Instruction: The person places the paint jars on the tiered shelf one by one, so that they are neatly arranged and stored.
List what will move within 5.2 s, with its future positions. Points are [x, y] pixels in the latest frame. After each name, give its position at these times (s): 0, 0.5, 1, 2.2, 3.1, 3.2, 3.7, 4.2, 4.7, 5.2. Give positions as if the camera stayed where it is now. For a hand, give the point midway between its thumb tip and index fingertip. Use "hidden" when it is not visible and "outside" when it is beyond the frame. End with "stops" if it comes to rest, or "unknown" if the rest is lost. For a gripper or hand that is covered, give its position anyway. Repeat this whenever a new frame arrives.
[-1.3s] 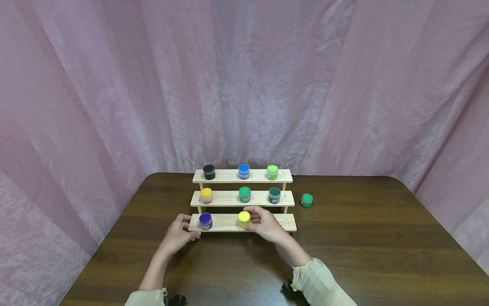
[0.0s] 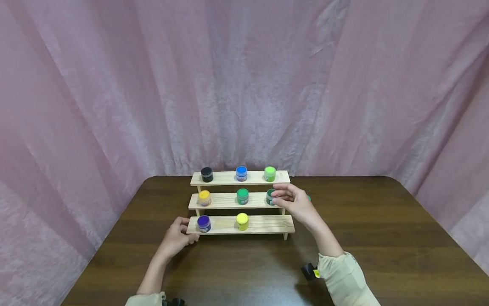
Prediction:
right hand: [270, 193] [286, 190] [297, 187] [303, 191] [303, 194] [302, 195] [301, 197] [302, 198] [304, 197] [305, 193]

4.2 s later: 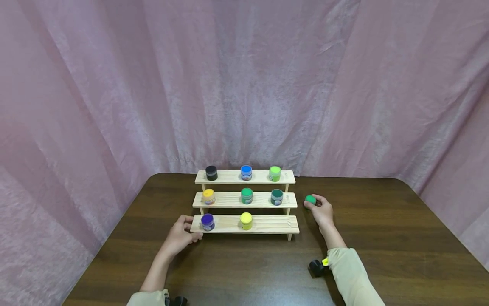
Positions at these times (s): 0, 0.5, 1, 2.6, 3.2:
green paint jar: [309, 202] [312, 201] [314, 197] [299, 204] hidden
right hand: [306, 199] [309, 198] [310, 193] [293, 200] unknown

